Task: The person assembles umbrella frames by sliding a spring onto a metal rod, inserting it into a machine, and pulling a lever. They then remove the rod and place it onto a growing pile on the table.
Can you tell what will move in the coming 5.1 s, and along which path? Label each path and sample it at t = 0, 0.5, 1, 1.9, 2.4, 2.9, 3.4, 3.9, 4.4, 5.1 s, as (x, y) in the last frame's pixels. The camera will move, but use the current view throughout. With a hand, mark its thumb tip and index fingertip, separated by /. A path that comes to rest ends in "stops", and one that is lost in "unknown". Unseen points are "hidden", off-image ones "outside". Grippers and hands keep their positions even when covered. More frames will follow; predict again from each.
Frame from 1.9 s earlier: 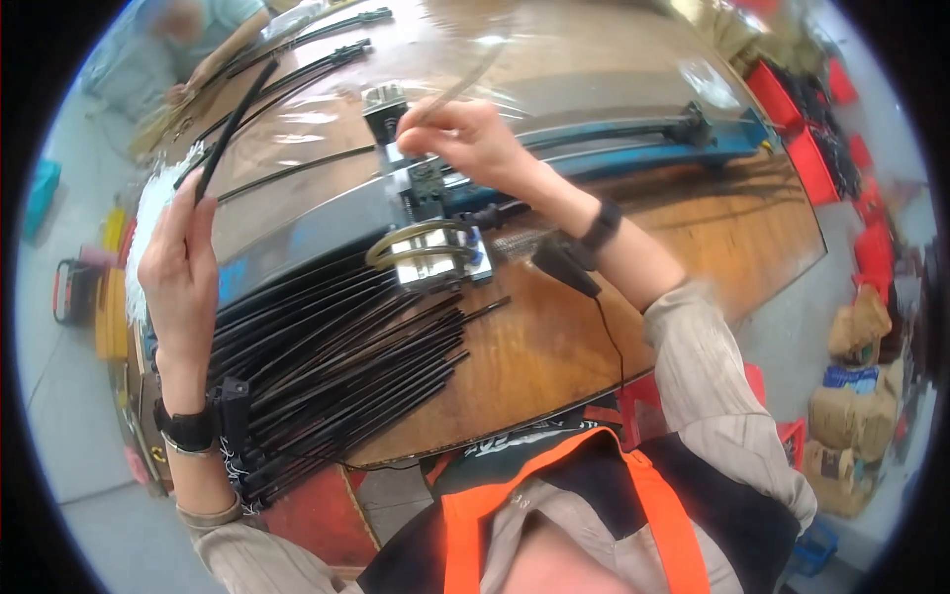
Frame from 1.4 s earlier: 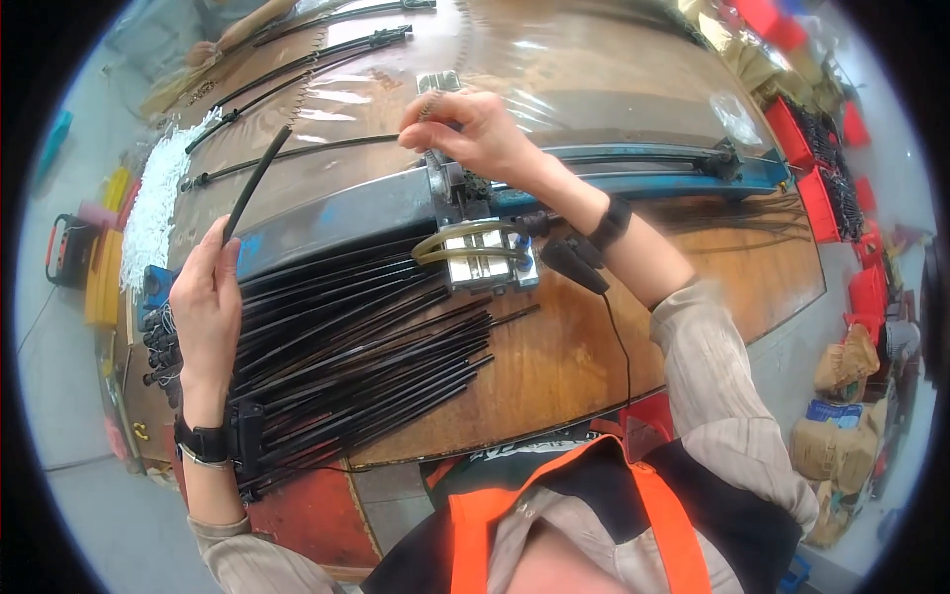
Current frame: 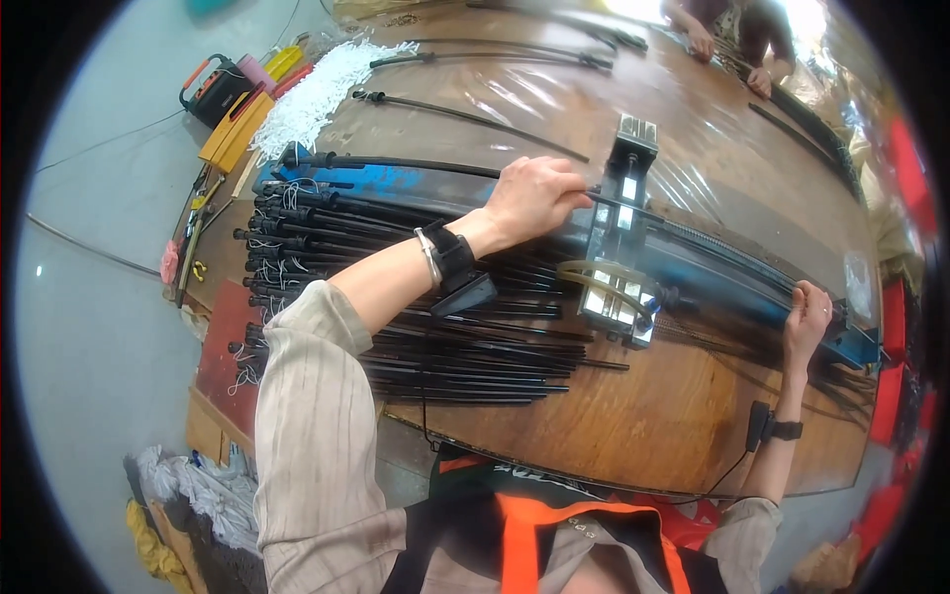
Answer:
black umbrella rod: (445, 166) (433, 166) (436, 172) (447, 94) stops
black umbrella rod: hidden hidden hidden (423, 256) (455, 324) (510, 364) (660, 236) (629, 223) (536, 225) (368, 163)
long coil spring: (712, 242) (692, 236) (692, 236) hidden hidden hidden hidden hidden hidden hidden
long coil spring: hidden hidden hidden (740, 361) (710, 397) (689, 379) (774, 340) (759, 332) (728, 304) (556, 19)
left hand: (590, 200)/(577, 193) (584, 196)/(568, 194) (580, 203)/(567, 200) (497, 278)/(496, 267) (535, 347)/(535, 336) (578, 382)/(589, 371) (669, 251)/(735, 260) (645, 241)/(688, 244) (570, 214)/(612, 206) (361, 171)/(369, 144)
right hand: (801, 289)/(802, 283) (731, 322)/(737, 303) (674, 314)/(677, 295) (655, 350)/(660, 343) (611, 374)/(613, 358) (616, 392)/(617, 365) (762, 338)/(782, 321) (732, 323)/(772, 304) (713, 304)/(734, 285) (605, 175)/(609, 171)

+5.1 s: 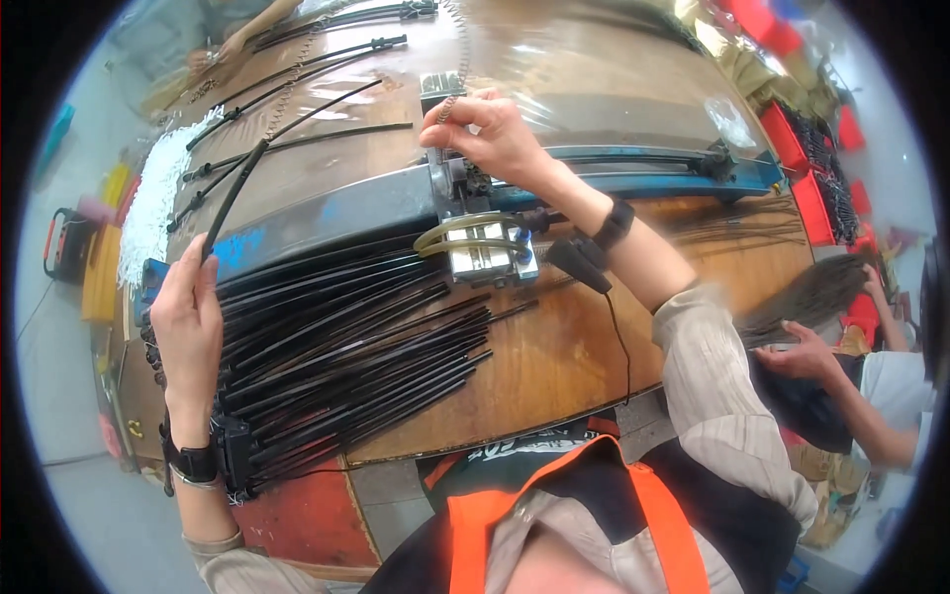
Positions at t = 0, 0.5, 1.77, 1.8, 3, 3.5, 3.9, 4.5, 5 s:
black umbrella rod: (205, 249) (225, 244) (208, 247) (207, 244) (290, 213) (307, 207) (304, 184) (286, 166) (286, 166)
black umbrella rod: hidden hidden hidden hidden hidden hidden hidden (299, 270) (257, 296)
long coil spring: (319, 22) (332, 31) (350, 32) (352, 30) (559, 151) (559, 151) hidden hidden hidden
long coil spring: hidden hidden hidden hidden hidden hidden hidden (635, 244) (629, 263)
left hand: (202, 261)/(198, 231) (230, 246)/(225, 221) (216, 249)/(212, 227) (216, 247)/(212, 225) (402, 175)/(389, 183) (406, 176)/(388, 181) (392, 161)/(382, 164) (367, 253)/(369, 240) (357, 271)/(374, 247)
right hand: (421, 141)/(424, 136) (420, 149)/(424, 141) (416, 165)/(424, 165) (416, 163)/(423, 164) (634, 191)/(626, 163) (565, 230)/(563, 210) (558, 253)/(557, 243) (542, 284)/(536, 275) (533, 293)/(541, 288)

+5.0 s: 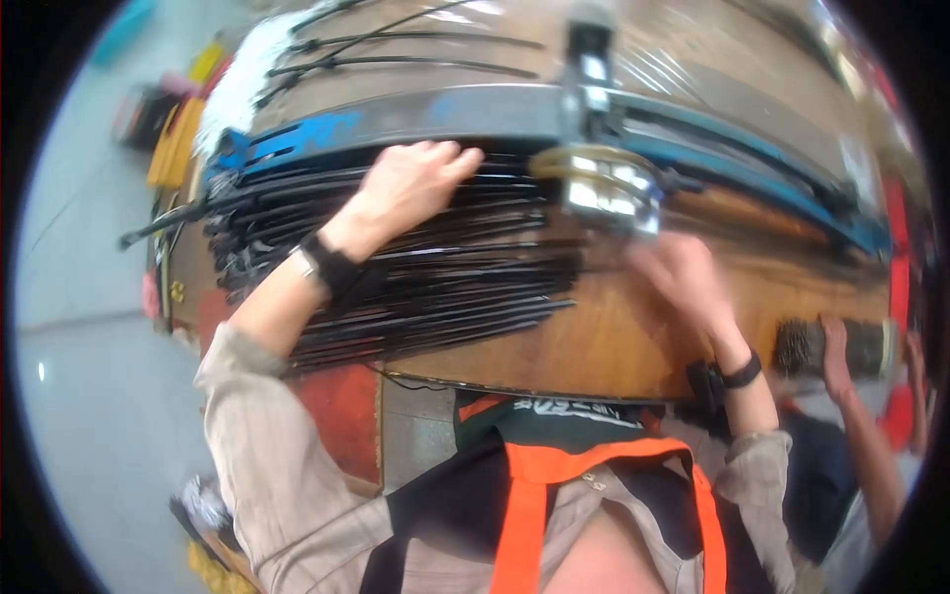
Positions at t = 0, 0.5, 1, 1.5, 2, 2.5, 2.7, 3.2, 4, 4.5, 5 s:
black umbrella rod: (334, 178) (497, 263) (523, 265) (575, 112) (448, 97) (398, 122) (270, 44) (277, 125) (387, 94) (383, 97) (407, 93)
long coil spring: (735, 260) (735, 284) (697, 255) (763, 207) (705, 167) (693, 165) (640, 24) outside (705, 125) (698, 120) (600, 93)
left hand: (451, 175)/(476, 155) (577, 282)/(599, 258) (605, 281)/(629, 258) (654, 145)/(707, 137) (511, 111)/(579, 83) (473, 112)/(522, 78) (292, 52)/(297, 21) (277, 131)/(275, 105) (536, 92)/(531, 85) (548, 89)/(533, 90) (528, 86)/(511, 89)
right hand: (631, 254)/(640, 251) (630, 291)/(633, 266) (635, 279)/(645, 248) (780, 207)/(802, 190) (728, 190)/(741, 162) (706, 171)/(721, 145) (712, 160)/(716, 146) (547, 66)/(549, 63) (811, 172)/(812, 169) (799, 176)/(802, 160) (722, 209)/(722, 190)

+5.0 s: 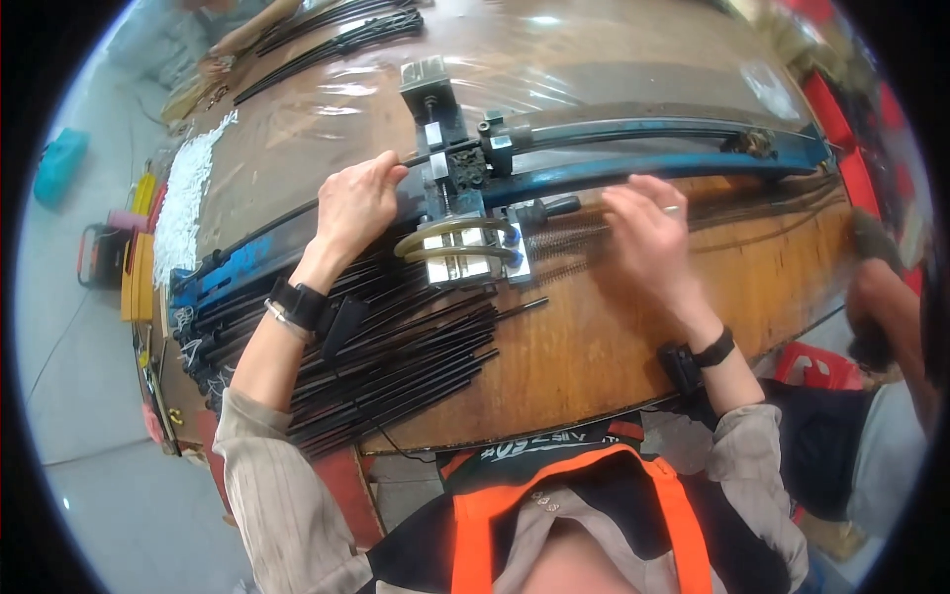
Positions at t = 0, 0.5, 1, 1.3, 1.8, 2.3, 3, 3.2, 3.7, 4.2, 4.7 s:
black umbrella rod: (304, 208) (311, 193) (317, 121) stops
black umbrella rod: hidden hidden hidden (316, 290) (382, 336) (396, 306) (344, 198) (303, 226) (271, 266) (195, 249) (216, 262)
long coil spring: hidden hidden (676, 234) (661, 249) (650, 272) (639, 250) (613, 179) (605, 184) (577, 178) (506, 33) (463, 5)
left hand: (399, 167)/(387, 175) (403, 162)/(392, 164) (351, 246)/(344, 240) (366, 273)/(364, 259) (449, 332)/(455, 309) (475, 315)/(492, 290) (410, 211)/(457, 168) (342, 228)/(387, 174) (312, 239)/(330, 195) (190, 273)/(181, 241) (215, 278)/(206, 249)
right hand: (621, 210)/(613, 192) (565, 212)/(561, 194) (569, 268)/(558, 260) (544, 288)/(539, 273) (532, 313)/(525, 292) (562, 299)/(563, 261) (614, 180)/(629, 149) (607, 201)/(610, 167) (581, 182)/(581, 154) (408, 140)/(405, 130) (403, 147)/(404, 138)

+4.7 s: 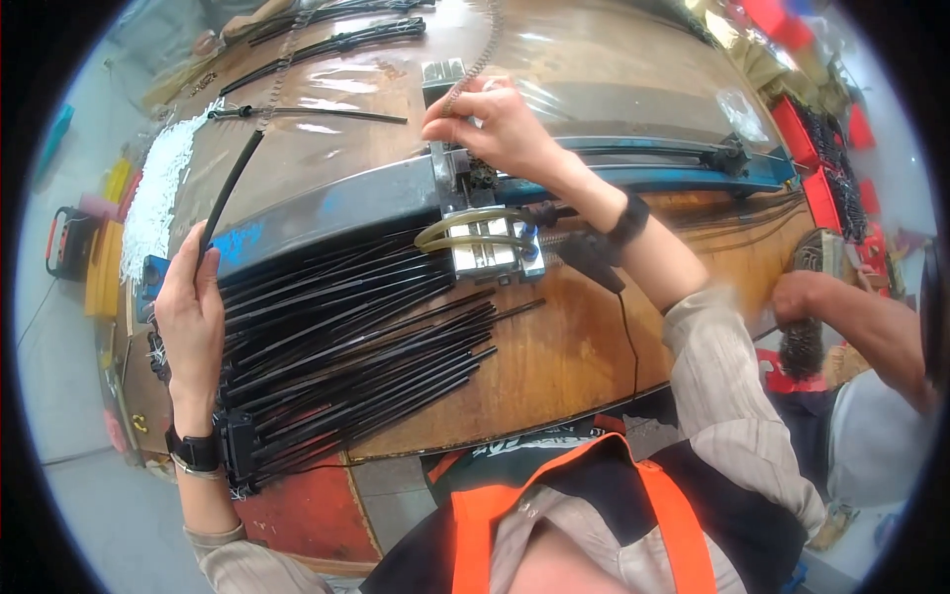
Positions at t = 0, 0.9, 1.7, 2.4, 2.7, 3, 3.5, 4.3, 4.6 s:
black umbrella rod: (202, 245) (290, 198) (298, 199) (324, 196) (282, 174) (297, 158) stops
black umbrella rod: hidden hidden hidden hidden hidden hidden (291, 316) (391, 345) (403, 341)
long coil spring: (490, 15) (587, 141) (575, 145) (575, 145) hidden hidden hidden hidden hidden
long coil spring: hidden hidden hidden hidden hidden (655, 241) (644, 258) (671, 282) (622, 270)
left hand: (207, 256)/(200, 224) (398, 172)/(403, 155) (418, 166)/(408, 168) (400, 156)/(388, 161) (368, 151)/(364, 147) (345, 235)/(339, 225) (372, 305)/(376, 285) (411, 345)/(431, 317) (434, 336)/(455, 312)
right hand: (423, 139)/(423, 131) (696, 147)/(697, 144) (666, 171)/(662, 151) (560, 219)/(559, 197) (570, 259)/(573, 245) (561, 265)/(563, 260) (543, 285)/(542, 282) (557, 291)/(550, 278) (551, 294)/(543, 276)

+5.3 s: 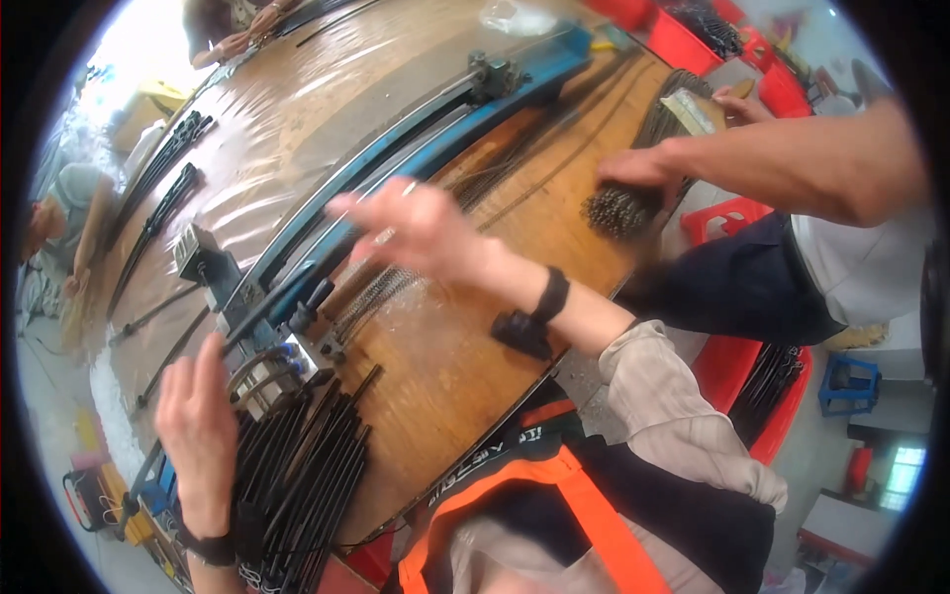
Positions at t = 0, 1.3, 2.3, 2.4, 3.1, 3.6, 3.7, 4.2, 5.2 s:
black umbrella rod: (193, 386) (157, 482) (166, 465) (171, 448) (178, 404) (177, 399) (179, 397) (182, 387) hidden
long coil spring: (378, 223) (178, 188) (282, 222) (304, 207) (353, 178) (270, 264) (270, 264) hidden hidden
black machine lever: (319, 294) (319, 294) (319, 294) (319, 294) (319, 294) (319, 294) (319, 294) (335, 295) (359, 244)
left hand: (210, 370)/(210, 333) (161, 489)/(147, 474) (170, 451)/(160, 437) (179, 431)/(171, 416) (218, 327)/(214, 335) (214, 329)/(210, 338) (214, 330)/(210, 339) (212, 330)/(207, 342) (280, 432)/(270, 433)
right hand: (368, 223)/(349, 190) (190, 310)/(190, 305) (366, 140)/(353, 143) (394, 122)/(383, 122) (438, 106)/(430, 97) (367, 247)/(346, 240) (353, 266)/(335, 257) (342, 296)/(332, 282) (400, 326)/(393, 321)

